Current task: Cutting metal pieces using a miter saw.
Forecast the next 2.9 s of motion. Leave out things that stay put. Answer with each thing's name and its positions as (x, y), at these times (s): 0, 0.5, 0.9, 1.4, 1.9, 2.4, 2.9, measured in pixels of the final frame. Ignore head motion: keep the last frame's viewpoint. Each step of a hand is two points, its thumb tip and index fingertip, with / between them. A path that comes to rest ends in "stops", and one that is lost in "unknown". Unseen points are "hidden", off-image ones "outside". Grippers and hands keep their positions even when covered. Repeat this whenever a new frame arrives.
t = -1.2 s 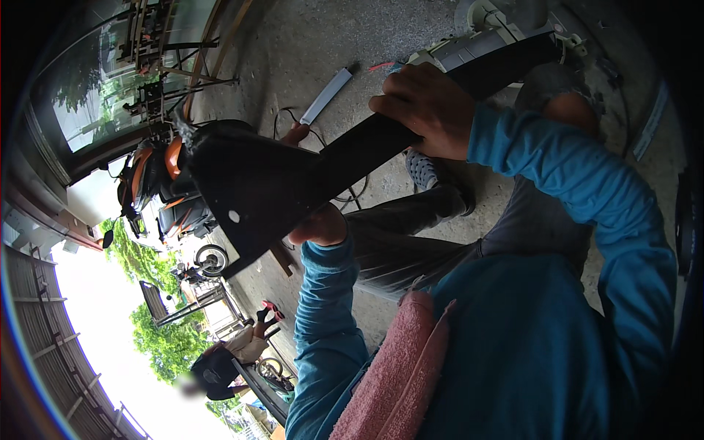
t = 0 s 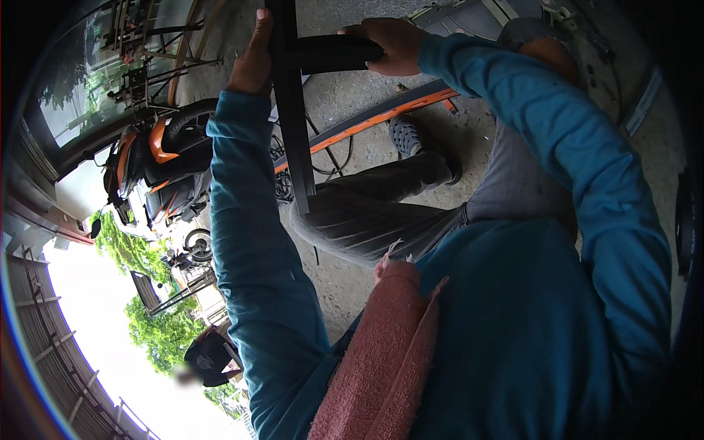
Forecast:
black metal bar with end plate: (303, 57) (303, 66) (302, 66) (300, 68) (297, 74) (298, 75) (303, 76)
left hand: (260, 15)/(284, 15) (267, 27)/(293, 34) (261, 25)/(286, 28) (253, 37)/(280, 33) (241, 35)/(275, 37) (246, 37)/(258, 33) (249, 38)/(281, 39)
right hand: (371, 59)/(345, 32) (369, 62)/(340, 37) (378, 68)/(354, 45) (375, 66)/(348, 47) (364, 67)/(336, 44) (367, 67)/(338, 43) (376, 70)/(356, 57)

